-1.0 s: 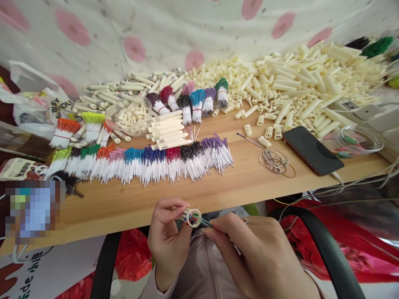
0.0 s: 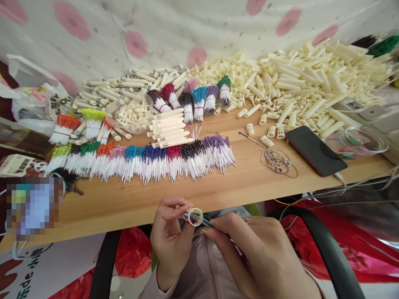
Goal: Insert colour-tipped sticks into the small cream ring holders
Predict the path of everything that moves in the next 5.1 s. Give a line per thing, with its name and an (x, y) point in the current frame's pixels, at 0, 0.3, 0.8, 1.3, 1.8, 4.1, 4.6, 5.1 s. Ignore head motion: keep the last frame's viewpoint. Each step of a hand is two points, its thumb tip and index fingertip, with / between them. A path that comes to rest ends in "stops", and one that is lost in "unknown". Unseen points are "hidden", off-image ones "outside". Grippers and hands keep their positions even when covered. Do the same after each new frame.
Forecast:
cream slotted tube holder: (194, 217) (194, 217) (186, 213) (191, 206) (231, 186) (226, 182) (226, 191) (222, 194)
teal tweezers: (208, 223) (208, 225) (215, 187) hidden hidden hidden hidden hidden
left hand: (194, 211)/(187, 213) (196, 211)/(188, 214) (196, 206)/(186, 208) (215, 222)/(191, 188) (78, 148)/(73, 148) (47, 140)/(44, 131) unknown
right hand: (212, 230)/(215, 241) (211, 229)/(213, 239) (220, 196)/(218, 203) (197, 175)/(198, 191) (222, 160)/(221, 177) (229, 161)/(224, 178) (230, 165)/(224, 180) (229, 167)/(223, 183)

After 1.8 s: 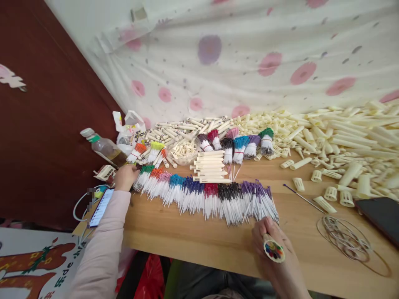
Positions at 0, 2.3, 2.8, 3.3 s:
cream slotted tube holder: (273, 249) (266, 242) (266, 254) (261, 256)
left hand: (140, 168)/(136, 167) (127, 160)/(128, 154) unknown
right hand: (262, 214)/(260, 233) (271, 218)/(263, 235) (273, 222)/(263, 238) (270, 224)/(261, 240)

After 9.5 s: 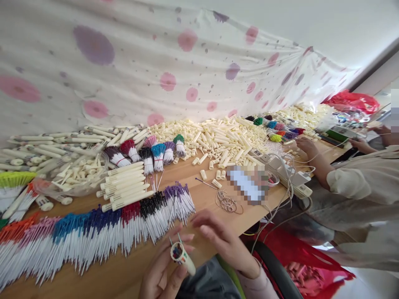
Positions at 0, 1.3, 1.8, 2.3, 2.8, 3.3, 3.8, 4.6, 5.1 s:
cream slotted tube holder: (181, 257) (168, 258) (172, 254) (171, 253) (169, 254) (169, 253) (167, 255) (154, 257) (160, 251)
teal tweezers: hidden (181, 254) (184, 251) (179, 256) (184, 259) (180, 254) (176, 256) (176, 226) (173, 227)
left hand: (185, 258)/(190, 249) (165, 260)/(169, 249) (166, 258)/(171, 245) (167, 255)/(170, 249) (166, 256)/(166, 249) (167, 253)/(167, 247) (164, 254)/(166, 246) (162, 255)/(161, 244) outside
right hand: (207, 221)/(199, 221) (185, 260)/(173, 254) (192, 252)/(177, 253) (188, 263)/(176, 265) (186, 264)/(179, 270) (190, 260)/(178, 267) (186, 262)/(175, 271) (173, 236)/(166, 237) unknown

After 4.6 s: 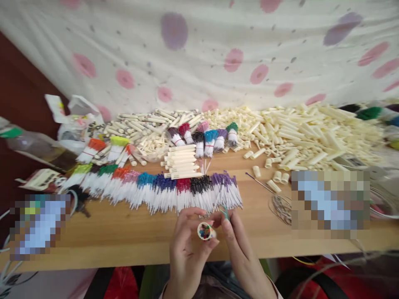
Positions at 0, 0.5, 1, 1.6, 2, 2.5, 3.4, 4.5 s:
cream slotted tube holder: (206, 232) (207, 229) (208, 228) (208, 226) (211, 228) (214, 241) (220, 243) (223, 241)
teal tweezers: (226, 214) (220, 214) (215, 214) (215, 213) (217, 214) (224, 222) (231, 222) (232, 220)
yellow-tipped white stick: hidden hidden hidden (55, 154) (139, 232) (165, 240) (212, 253) hidden
left hand: (214, 234)/(212, 224) (88, 171)/(91, 171) (91, 173)/(85, 168) (64, 155)/(57, 149) (126, 232)/(107, 218) unknown

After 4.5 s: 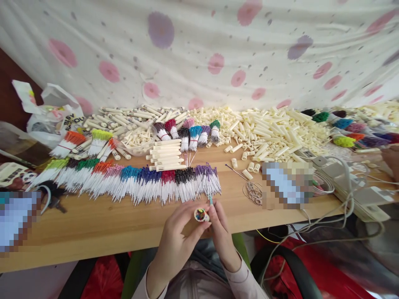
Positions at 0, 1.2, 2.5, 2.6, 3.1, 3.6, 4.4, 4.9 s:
cream slotted tube holder: (201, 215) (192, 223) (199, 217) (199, 217) (198, 217) (202, 220) (201, 221) (199, 218)
teal tweezers: (211, 201) (207, 236) (214, 229) (214, 229) (212, 229) (216, 231) (212, 230) (209, 226)
left hand: (207, 221)/(209, 207) (184, 215)/(184, 219) (191, 216)/(197, 209) stops
right hand: (210, 205)/(202, 208) (208, 245)/(204, 254) (213, 234)/(208, 234) (214, 234)/(209, 235) (213, 233)/(207, 236) (215, 236)/(209, 235) (213, 234)/(208, 238) (210, 231)/(206, 237)

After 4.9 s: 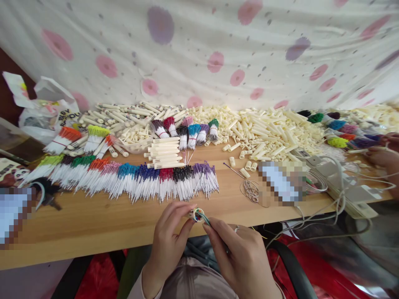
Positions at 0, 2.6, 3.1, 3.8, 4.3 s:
cream slotted tube holder: (197, 215) (206, 182) (206, 183) (218, 189) (215, 192)
teal tweezers: (208, 222) (240, 186) stops
small cream plunger cap: hidden hidden (191, 158) (214, 171) (208, 172)
left hand: (191, 215)/(197, 208) (144, 120)/(139, 118) (181, 156)/(171, 151) (206, 173)/(210, 168) (205, 171)/(205, 167)
right hand: (209, 228)/(205, 233) (209, 188)/(203, 186) (208, 187)/(200, 182) (220, 196)/(215, 190) (218, 200)/(212, 191)

